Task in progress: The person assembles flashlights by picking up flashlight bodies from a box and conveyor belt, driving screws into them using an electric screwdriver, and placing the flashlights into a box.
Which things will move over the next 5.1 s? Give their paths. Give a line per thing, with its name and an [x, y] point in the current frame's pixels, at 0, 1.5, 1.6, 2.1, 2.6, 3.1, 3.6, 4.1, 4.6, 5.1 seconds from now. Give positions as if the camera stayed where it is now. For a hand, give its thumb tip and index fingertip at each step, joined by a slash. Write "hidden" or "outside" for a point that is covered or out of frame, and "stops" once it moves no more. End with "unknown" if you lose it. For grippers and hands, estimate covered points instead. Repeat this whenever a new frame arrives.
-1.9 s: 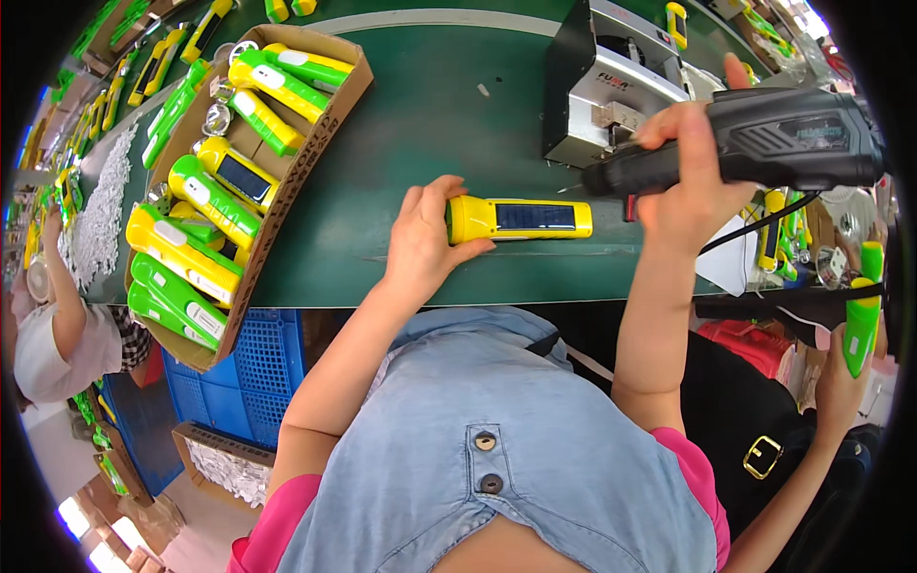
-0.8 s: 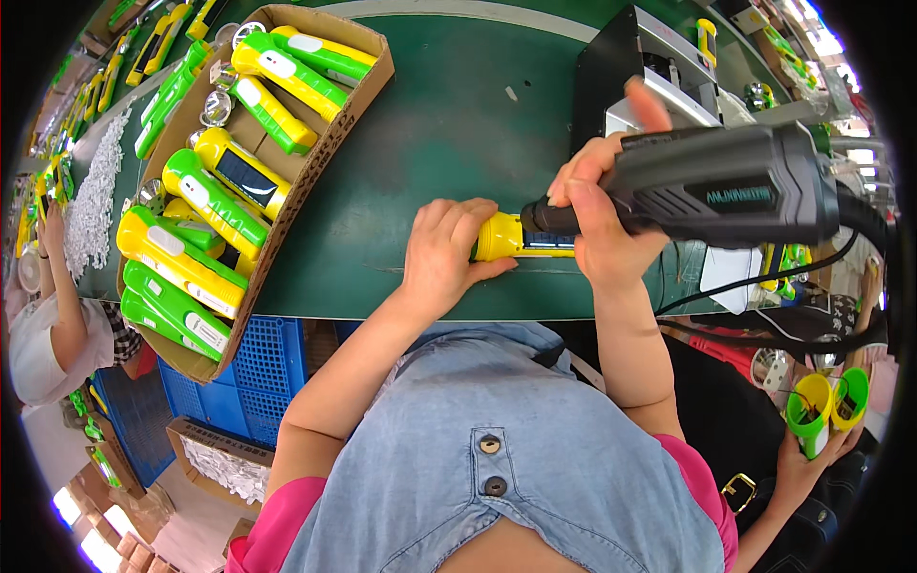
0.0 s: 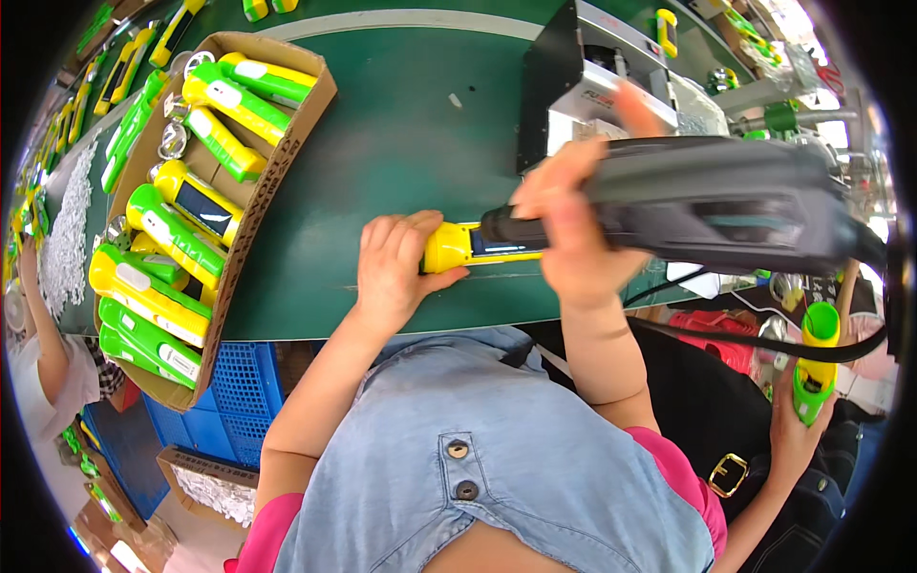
black electric screwdriver: [688, 203] [721, 285] [737, 273] [770, 157] [751, 137] [697, 300] [652, 252] [621, 298] [638, 253] [751, 310]
yellow and green flashlight: [484, 244] [493, 239] [498, 240] [498, 241] [497, 241] [488, 239] [478, 240] [474, 244] [470, 243] [489, 217]
left hand: [457, 271]/[443, 220] [463, 259]/[447, 210] [463, 260]/[448, 212] [456, 265]/[440, 217] [456, 266]/[439, 216] [460, 260]/[445, 211] [463, 262]/[445, 213] [464, 268]/[447, 220] [461, 268]/[447, 216] [445, 238]/[427, 187]
right hand: [561, 182]/[633, 89] [663, 230]/[737, 151] [692, 218]/[760, 153] [718, 108]/[764, 90] [702, 97]/[740, 74] [621, 257]/[712, 159] [534, 220]/[622, 130] [483, 267]/[525, 199] [498, 237]/[560, 159] [714, 274]/[773, 220]

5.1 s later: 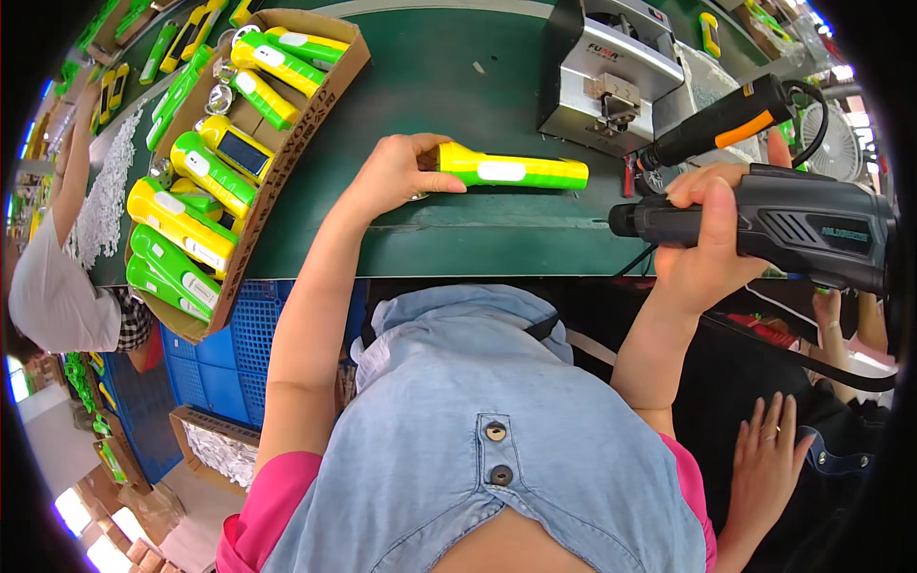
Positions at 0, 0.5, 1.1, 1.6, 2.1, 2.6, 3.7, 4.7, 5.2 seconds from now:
black electric screwdriver: [767, 222] [777, 221] [777, 242] [713, 218] [632, 191] [725, 219] [799, 143] [757, 86] [739, 65]
yellow and green flashlight: [509, 169] [509, 181] [526, 235] [470, 206] [674, 198] hidden hidden hidden hidden
yellow and green flashlight: [278, 63] [278, 63] [278, 63] [278, 63] [278, 63] [265, 55] [454, 198] [463, 194] [462, 195]
left hand: [466, 188]/[452, 146] [457, 214]/[451, 154] [464, 250]/[464, 235] [468, 182]/[483, 173] [555, 232]/[581, 229] [358, 82]/[367, 74] [461, 185]/[465, 173] [501, 230]/[496, 181] [503, 229]/[497, 182]
right hand: [718, 176]/[774, 133] [706, 177]/[763, 142] [721, 194]/[778, 163] [518, 332]/[584, 186] [479, 323]/[531, 177] [641, 226]/[688, 97] [749, 87]/[786, 84] [690, 42]/[729, 30] [681, 41]/[708, 24]

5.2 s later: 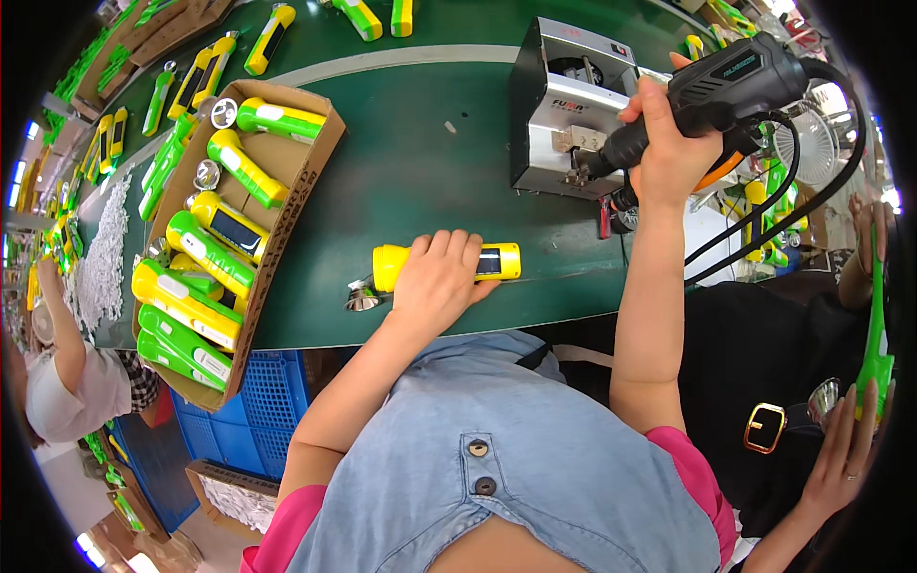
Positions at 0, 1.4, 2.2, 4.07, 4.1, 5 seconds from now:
black electric screwdriver: [702, 100] [628, 206] [724, 123] [630, 260] [630, 262] [728, 125]
yellow and green flashlight: [446, 264] [441, 257] [447, 263] [436, 255] [436, 256] [474, 253]
left hand: [488, 284]/[478, 241] [494, 288]/[478, 241] [488, 284]/[475, 239] [494, 278]/[478, 237] [494, 280]/[478, 238] [520, 276]/[511, 211]
right hand: [642, 87]/[669, 59] [530, 206]/[548, 171] [668, 91]/[703, 62] [543, 247]/[575, 190] [543, 249]/[572, 195] [670, 92]/[707, 66]

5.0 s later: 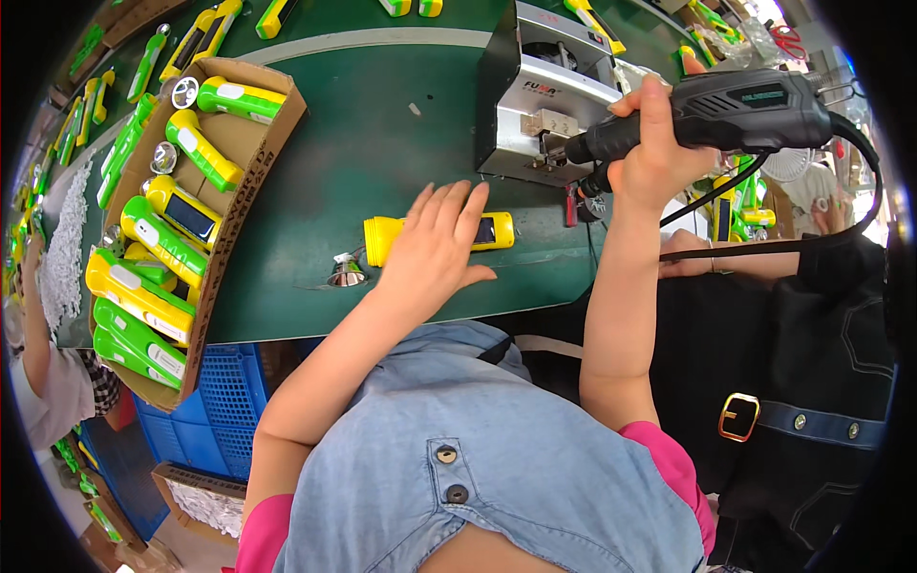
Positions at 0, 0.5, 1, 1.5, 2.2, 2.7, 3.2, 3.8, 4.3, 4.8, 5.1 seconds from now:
black electric screwdriver: [709, 117] [688, 103] [615, 142] [588, 136] [582, 124] [563, 155] [569, 178] [717, 119] [694, 105] [625, 255] [599, 236]
yellow and green flashlight: [438, 236] [440, 231] [455, 234] [447, 235] [449, 233] [443, 233] [443, 228] [463, 231] [466, 232] [456, 233] [450, 234]
left hand: [484, 265]/[477, 197] [404, 262]/[394, 216] [434, 260]/[419, 211] stops
right hand: [652, 80]/[691, 59] [633, 70]/[668, 47] [511, 132]/[556, 67] [476, 132]/[521, 67] [487, 121]/[530, 59] [456, 165]/[489, 87] [442, 185]/[460, 128] [658, 79]/[705, 57] [630, 74]/[668, 49] [533, 219]/[608, 126] [503, 210]/[567, 119]

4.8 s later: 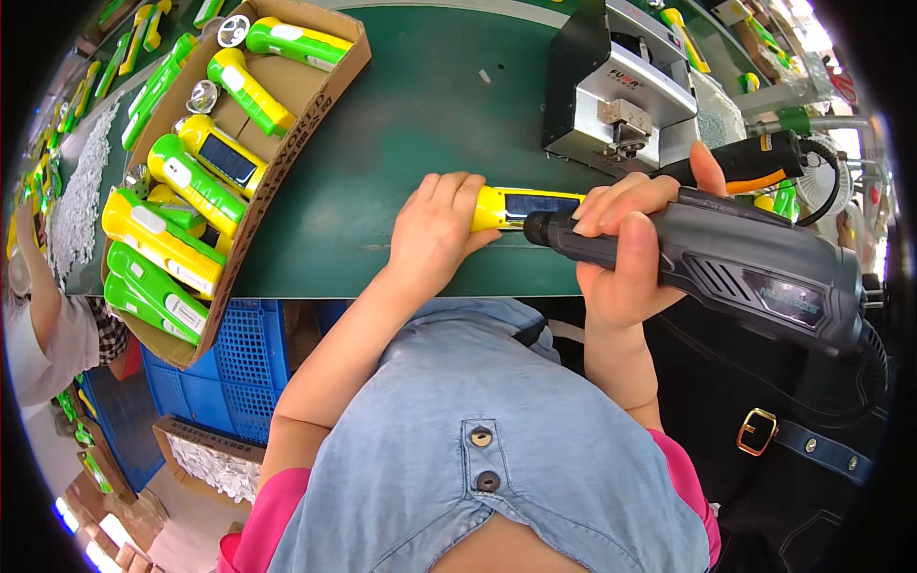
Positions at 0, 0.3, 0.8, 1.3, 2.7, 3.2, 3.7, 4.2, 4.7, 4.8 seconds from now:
black electric screwdriver: [709, 258] [687, 235] [665, 241] [655, 244] [752, 330] [731, 323] [777, 309] [795, 303] [787, 294] [781, 282]
yellow and green flashlight: [527, 208] [521, 207] [515, 207] [516, 206] [582, 200] [671, 200] hidden hidden hidden hidden
left hand: [488, 230]/[485, 178] [489, 232]/[486, 180] [490, 236]/[486, 183] [491, 237]/[487, 183] [474, 211]/[497, 145] [588, 217]/[616, 129] outside [593, 4]/outside outside outside/[293, 13]
right hand: [633, 207]/[704, 132] [600, 192]/[667, 116] [551, 204]/[608, 128] [534, 211]/[583, 148] [663, 379]/[704, 216] [631, 377]/[660, 238] [702, 343]/[729, 232] [749, 312]/[760, 227] [734, 322]/[758, 220] [724, 317]/[744, 209]

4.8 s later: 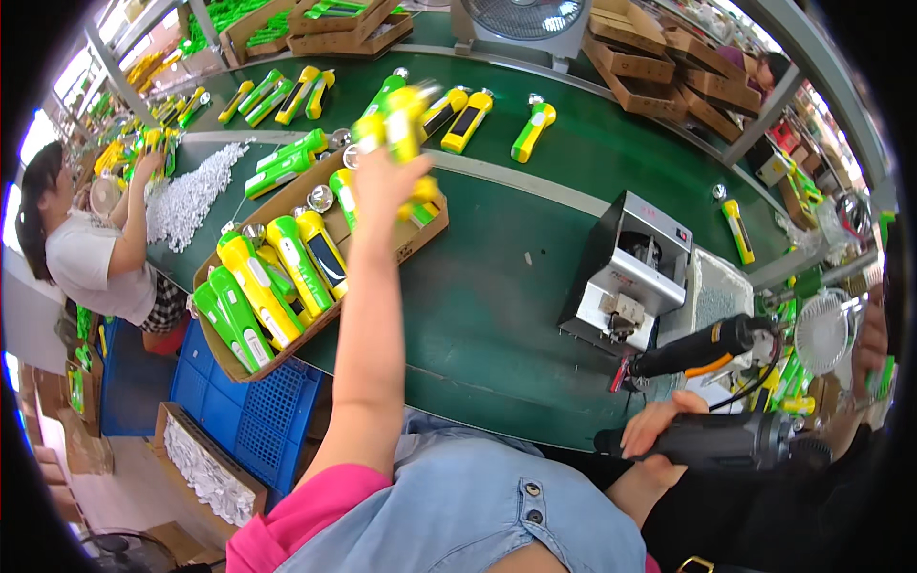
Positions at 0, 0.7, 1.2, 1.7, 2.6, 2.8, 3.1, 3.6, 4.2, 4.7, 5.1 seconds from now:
black electric screwdriver: [709, 440] [703, 417] [708, 414] [700, 415] [699, 399] [702, 399] [705, 422] [699, 407] [714, 406] [744, 337] [733, 309]
pair of green and yellow flashlights: [397, 150] [309, 173] stops
cardboard box of flashlights: [308, 261] [309, 259] [266, 243] [273, 229] stops
pair of yellow solar flashlights: [454, 117] [454, 117] [454, 117] [471, 121] [271, 190] [276, 198] stops
yellow and green flashlight: [533, 132] [533, 132] [533, 132] [533, 132] [533, 132] [533, 132] [562, 144] [424, 283] [450, 366] [488, 350] [487, 349]
left hand: [434, 161]/[405, 159] [409, 254]/[419, 220] [341, 222]/[348, 186] [489, 140]/[457, 128] [307, 175]/[268, 162] [492, 109]/[511, 96] [558, 156]/[570, 155] [436, 301]/[458, 274] [480, 387]/[484, 367] [509, 374]/[529, 340] [509, 375]/[529, 340]
right hand: [649, 465]/[687, 383] [658, 441]/[690, 359] [647, 433]/[680, 361] [639, 427]/[674, 362] [637, 414]/[671, 347] [640, 405]/[679, 351] [652, 416]/[694, 369] [655, 400]/[693, 352] [671, 387]/[706, 353] [703, 301]/[736, 281] [688, 282]/[716, 264]

